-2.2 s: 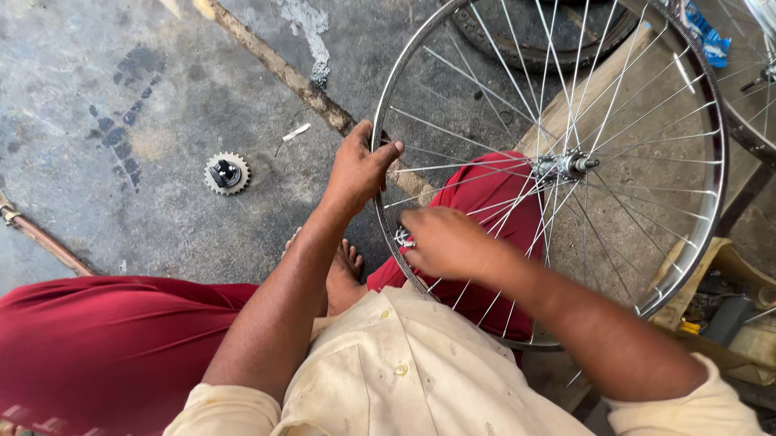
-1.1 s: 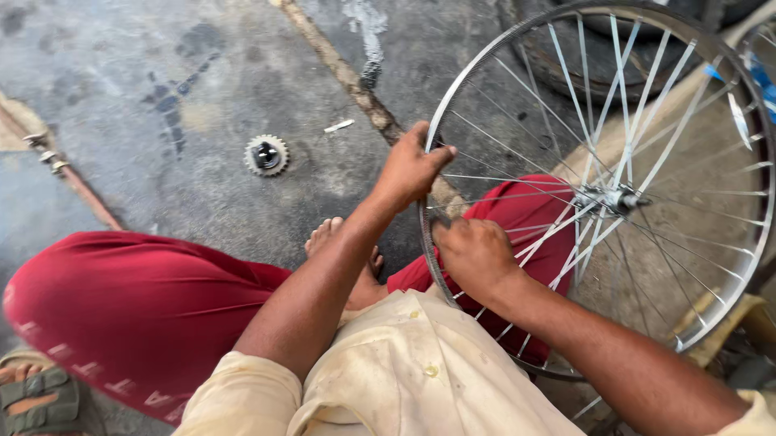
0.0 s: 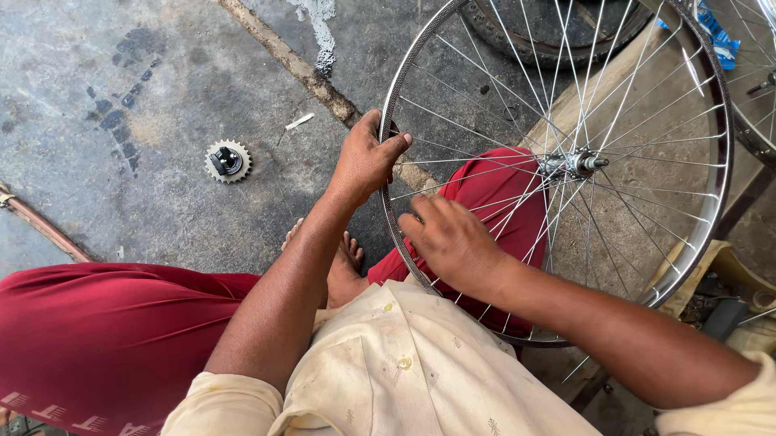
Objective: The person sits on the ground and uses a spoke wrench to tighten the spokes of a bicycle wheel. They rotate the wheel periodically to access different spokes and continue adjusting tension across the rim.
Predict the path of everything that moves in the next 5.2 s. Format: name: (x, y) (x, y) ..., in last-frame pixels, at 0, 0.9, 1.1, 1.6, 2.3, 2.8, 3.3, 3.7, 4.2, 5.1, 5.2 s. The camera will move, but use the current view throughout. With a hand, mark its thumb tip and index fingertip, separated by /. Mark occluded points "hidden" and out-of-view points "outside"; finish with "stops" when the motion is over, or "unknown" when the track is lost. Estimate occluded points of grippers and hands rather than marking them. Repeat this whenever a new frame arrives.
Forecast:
right hand: (411, 236)/(411, 222) (420, 228)/(417, 218) (413, 243)/(415, 216) (407, 228)/(413, 227) (418, 242)/(420, 237) (403, 217)/(415, 221) (414, 241)/(416, 217) (410, 235)/(411, 218) (412, 226)/(416, 228) (416, 240)/(415, 235) (415, 238)/(417, 235)

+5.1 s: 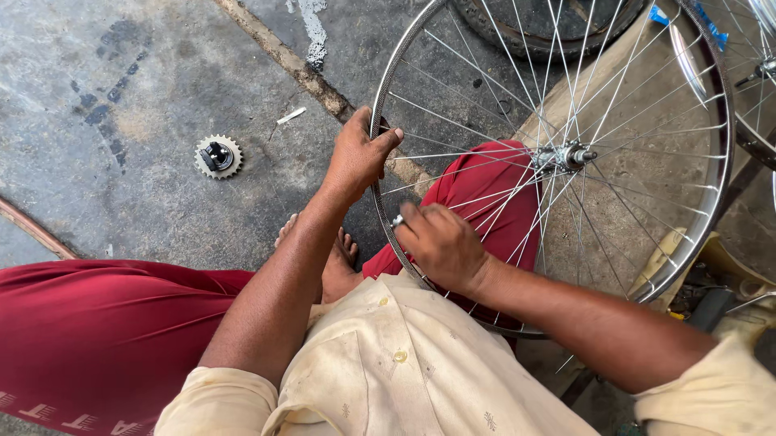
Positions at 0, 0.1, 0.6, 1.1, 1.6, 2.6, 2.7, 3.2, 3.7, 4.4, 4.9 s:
small round metal spoke wrench: (399, 220) (398, 220) (402, 222) (408, 202) (414, 182) (401, 218) (403, 221) (398, 223) (397, 219) (399, 227) (399, 220)
right hand: (409, 235)/(408, 230) (408, 233)/(410, 230) (400, 216)/(406, 209) (399, 220)/(404, 219) (424, 190)/(424, 181) (410, 235)/(411, 215) (407, 224)/(404, 201) (403, 234)/(405, 216) (404, 235)/(405, 215) (403, 226)/(404, 204) (408, 234)/(406, 216)

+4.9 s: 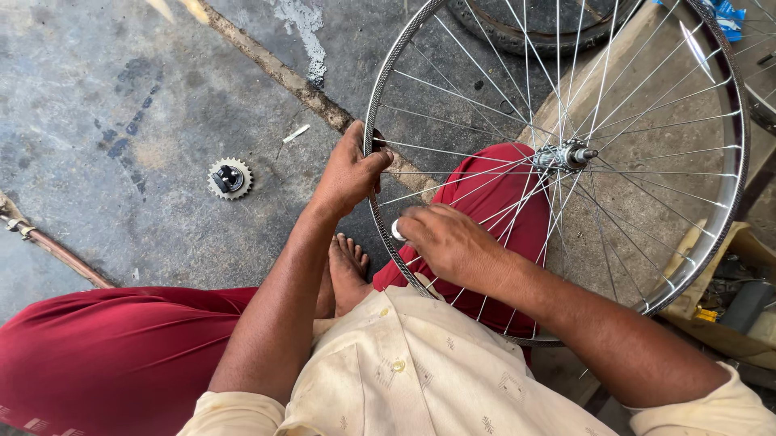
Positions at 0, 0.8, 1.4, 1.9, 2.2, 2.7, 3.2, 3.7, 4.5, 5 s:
small round metal spoke wrench: (399, 229) hidden hidden hidden (400, 230) (398, 233) (397, 237) (401, 232) (413, 221) (400, 229)
right hand: (410, 242)/(405, 225) (398, 229)/(399, 226) (409, 227)/(408, 223) (397, 221)/(399, 219) (406, 233)/(400, 219) (410, 227)/(404, 220) (402, 239)/(401, 224) (406, 246)/(406, 229) (417, 222)/(416, 212) (408, 241)/(401, 220)

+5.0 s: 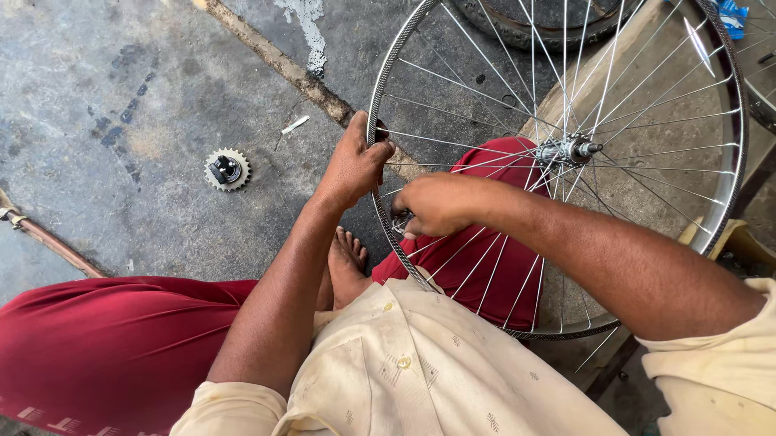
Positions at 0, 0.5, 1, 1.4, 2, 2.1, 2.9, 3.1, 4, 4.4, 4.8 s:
small round metal spoke wrench: (401, 223) (401, 223) (401, 224) (409, 248) (400, 220) (401, 219) (402, 224) (403, 220) stops
left hand: (391, 146)/(382, 134) (391, 146)/(380, 136) (390, 125)/(379, 130) (396, 129)/(381, 126) stops
right hand: (410, 235)/(403, 213) (399, 228)/(402, 223) (408, 238)/(409, 234) (423, 268)/(418, 255) (403, 219)/(401, 206) (404, 223)/(402, 212) (408, 222)/(405, 207) (411, 242)/(416, 219) (412, 244)/(413, 218) (414, 235)/(410, 214) (415, 227)/(409, 206)

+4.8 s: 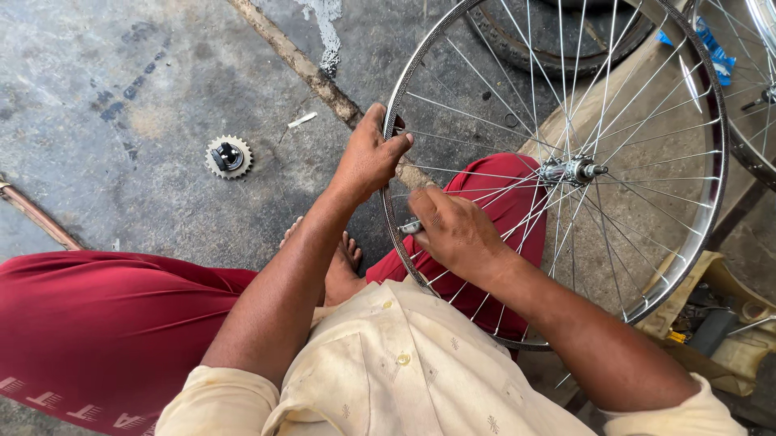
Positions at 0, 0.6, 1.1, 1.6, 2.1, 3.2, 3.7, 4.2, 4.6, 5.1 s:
small round metal spoke wrench: (411, 226) (405, 227) (401, 227) (404, 226) (407, 224) hidden (404, 220) (413, 220) (429, 212) (409, 225)
right hand: (416, 231)/(413, 210) (403, 228)/(404, 224) (412, 220)/(411, 217) (408, 220)/(407, 214) (416, 228)/(412, 211) (406, 224)/(407, 220) (410, 230)/(414, 226) (423, 234)/(428, 223) (436, 226)/(436, 217) (410, 217)/(420, 219)

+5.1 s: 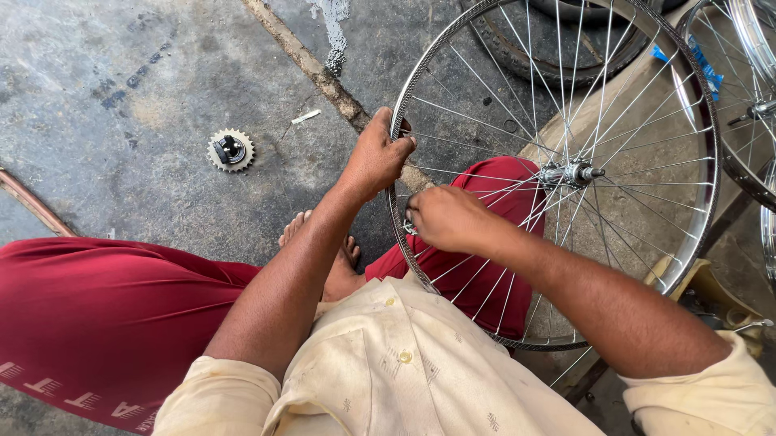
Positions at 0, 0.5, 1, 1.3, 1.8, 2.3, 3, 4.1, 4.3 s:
left hand: (412, 141)/(401, 133) (414, 142)/(404, 133) (409, 141)/(397, 133) (409, 141)/(400, 133) (411, 141)/(402, 132) (412, 141)/(402, 133) (409, 143)/(399, 134) (402, 168)/(386, 164) (403, 166)/(390, 166)
right hand: (412, 217)/(420, 221) (407, 224)/(415, 222) (419, 234)/(422, 223) (418, 240)/(418, 233) (413, 217)/(419, 215) (420, 231)/(421, 215) (419, 234)/(420, 221) (413, 219)/(419, 217) (420, 232)/(417, 217)

